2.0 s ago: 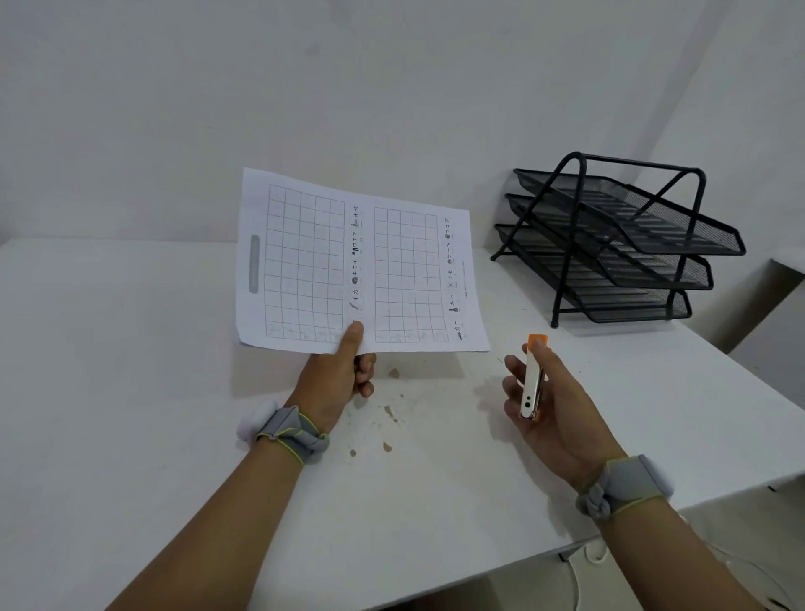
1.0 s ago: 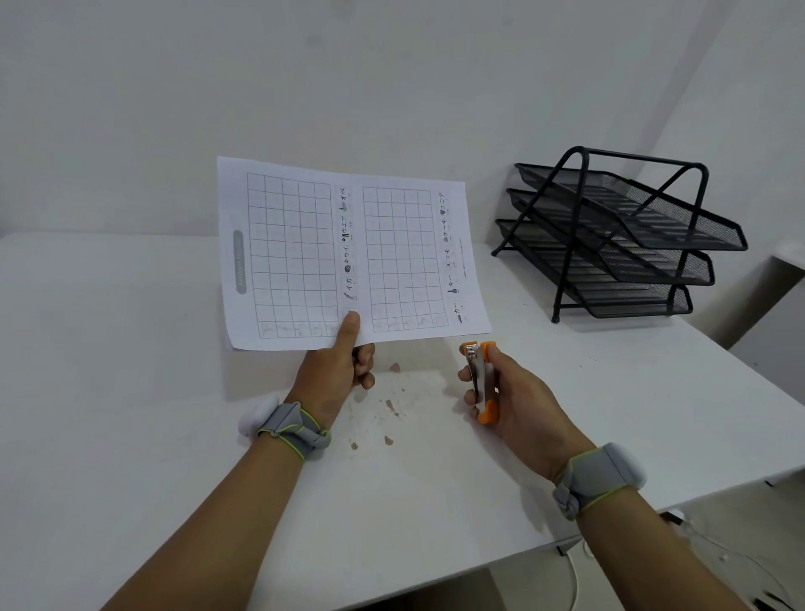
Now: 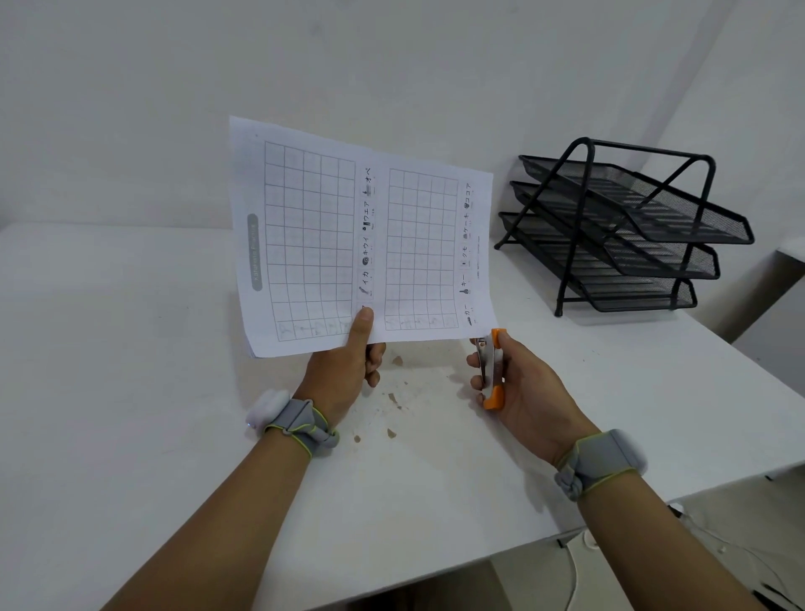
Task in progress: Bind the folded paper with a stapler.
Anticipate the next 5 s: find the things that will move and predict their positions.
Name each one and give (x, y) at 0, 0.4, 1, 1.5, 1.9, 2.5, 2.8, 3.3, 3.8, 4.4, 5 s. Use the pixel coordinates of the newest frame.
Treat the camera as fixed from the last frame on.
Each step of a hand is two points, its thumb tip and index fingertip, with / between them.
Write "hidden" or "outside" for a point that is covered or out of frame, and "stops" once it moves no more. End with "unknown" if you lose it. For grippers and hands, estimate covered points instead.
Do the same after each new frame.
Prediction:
white paper sheets with printed grids: (371, 246) (375, 247) (373, 247) (371, 247) (370, 247) (368, 248) (366, 247) (362, 247) (361, 249) (364, 251) (394, 281)
orange and white stapler: (492, 369) (492, 367) (492, 365) (493, 365) (489, 365) (492, 366) (506, 372) (570, 343) (607, 366) (616, 373) (624, 381)
left hand: (369, 310)/(392, 335) (371, 308)/(374, 366) (368, 310)/(375, 367) (371, 309)/(382, 360) (369, 308)/(379, 356) (368, 308)/(380, 354) (367, 308)/(380, 346) (367, 309)/(379, 342) (365, 309)/(376, 342) (366, 311)/(384, 331) (379, 318)/(386, 347)
right hand: (495, 332)/(468, 346) (494, 331)/(470, 346) (493, 331)/(468, 341) (493, 330)/(473, 334) (488, 328)/(474, 337) (492, 328)/(468, 341) (510, 336)/(483, 350) (566, 340)/(561, 347) (597, 362)/(600, 363) (573, 345)/(582, 330) (510, 314)/(485, 314)

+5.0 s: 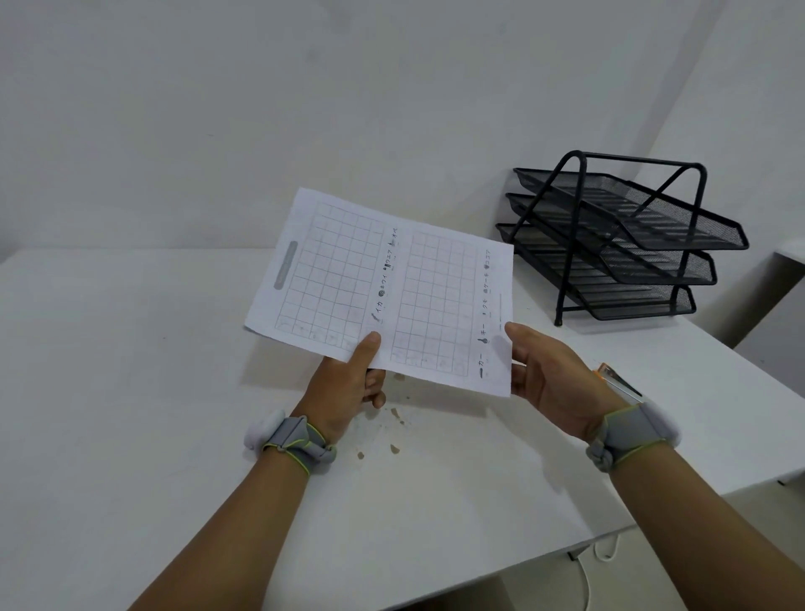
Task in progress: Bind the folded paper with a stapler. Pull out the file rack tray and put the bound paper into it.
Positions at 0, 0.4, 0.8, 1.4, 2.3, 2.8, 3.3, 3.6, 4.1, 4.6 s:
white paper sheets with printed grids: (392, 296) (427, 326) (442, 309) (484, 322) (487, 334) (486, 336) (496, 339) stops
orange and white stapler: (619, 382) (619, 382) (619, 382) (619, 382) (619, 382) (619, 382) (619, 382) (626, 388) (648, 384) (648, 385)
left hand: (379, 334)/(386, 363) (391, 352)/(399, 353) (379, 338)/(394, 339) (372, 343)/(391, 339) (373, 346)/(394, 345) (368, 348)/(390, 346) (368, 351)/(391, 350) (369, 356)/(392, 357) (380, 357)/(403, 360) (530, 327)/(548, 328)
right hand: (508, 326)/(483, 326) (500, 355)/(485, 345) (507, 350)/(496, 336) (518, 353)/(512, 342) (529, 354)/(520, 352) (539, 362)/(536, 370) (627, 396)/(641, 374) (645, 397)/(641, 387) (662, 393)/(663, 388) (661, 394)/(664, 388)

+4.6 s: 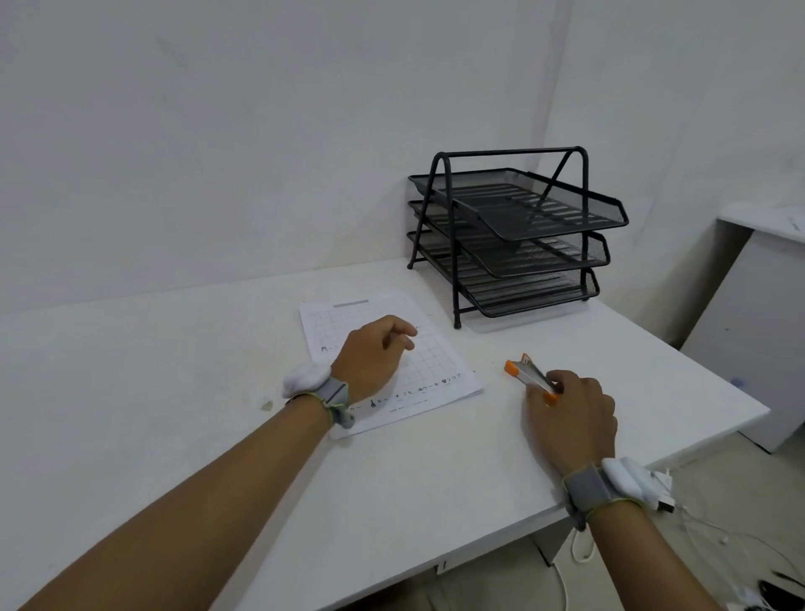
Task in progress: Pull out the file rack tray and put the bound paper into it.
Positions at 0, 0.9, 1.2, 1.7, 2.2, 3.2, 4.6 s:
black mesh file tray: (518, 203) (518, 203) (518, 203) (514, 204) (520, 205) (558, 221) (613, 256)
left hand: (397, 336)/(415, 335) (451, 309)/(448, 307) stops
right hand: (538, 387)/(549, 379) (539, 260)/(528, 288) (537, 256)/(522, 271) (538, 230)/(513, 249) (536, 236)/(526, 244) (580, 254)/(570, 267) (664, 295)/(648, 315)

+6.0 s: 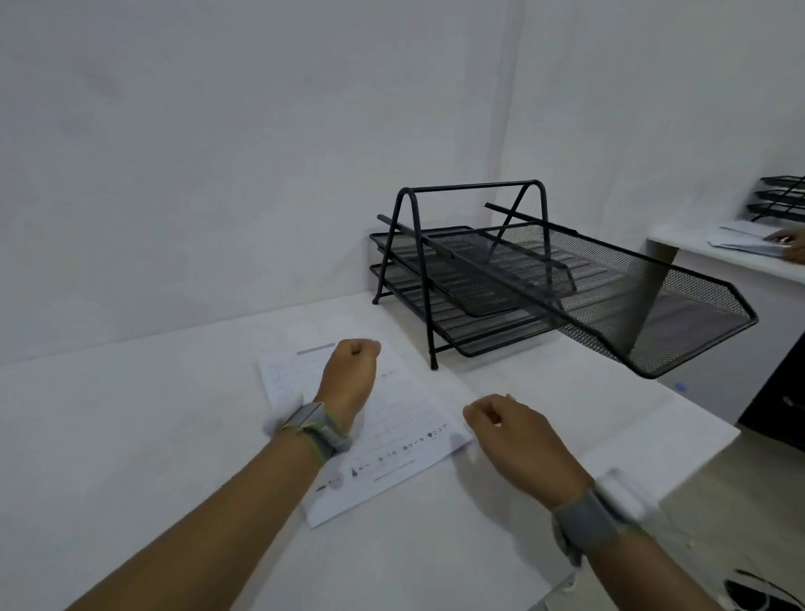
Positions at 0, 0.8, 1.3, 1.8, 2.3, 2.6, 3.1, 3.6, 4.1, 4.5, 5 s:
white paper sheets with printed grids: (371, 420) (341, 423) (340, 405) (329, 466) (469, 482) (719, 461) outside (802, 367) (687, 309) (638, 292) (602, 275)
left hand: (373, 340)/(373, 342) (285, 399)/(292, 413) (286, 404)/(301, 415) (274, 421)/(293, 396) (305, 416)/(352, 373) (361, 371)/(405, 348) (412, 425)/(425, 412) (434, 402)/(427, 379) (440, 379)/(439, 352) (442, 382)/(439, 353) (446, 385)/(439, 356)
right hand: (468, 406)/(465, 427) (447, 412)/(444, 412) (463, 422)/(452, 411) (475, 507)/(456, 468) (625, 531)/(626, 506) outside outside outside outside/(798, 331) (755, 317)/(759, 302) (687, 305)/(680, 309)

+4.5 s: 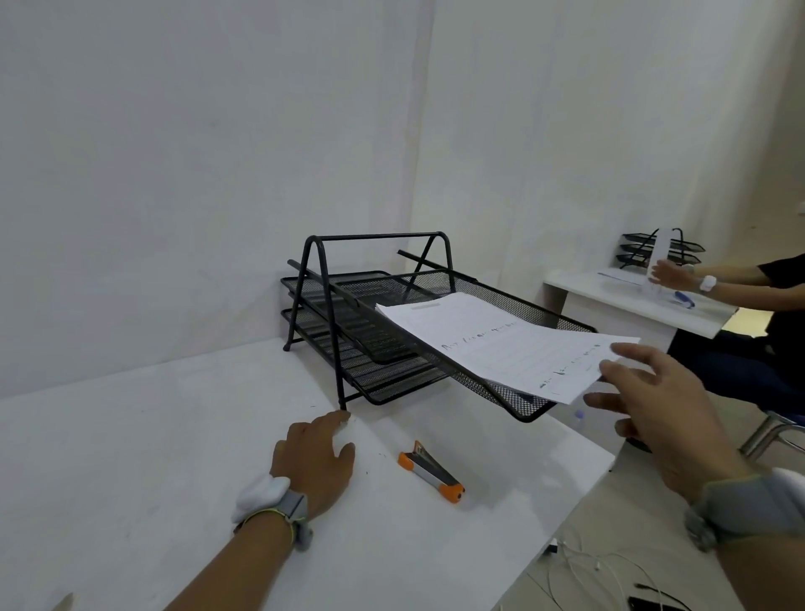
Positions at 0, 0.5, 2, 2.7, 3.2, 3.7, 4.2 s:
white paper sheets with printed grids: (506, 345) (476, 330) (424, 318) stops
black mesh file tray: (484, 341) (484, 341) (477, 342) (441, 322) (419, 306) (400, 296) (392, 291)
right hand: (604, 361)/(607, 347) (556, 351)/(550, 355) (564, 373)/(544, 360) (512, 343)/(500, 338) (473, 327)/(468, 324) (451, 315)/(447, 314) (436, 309)/(435, 309)

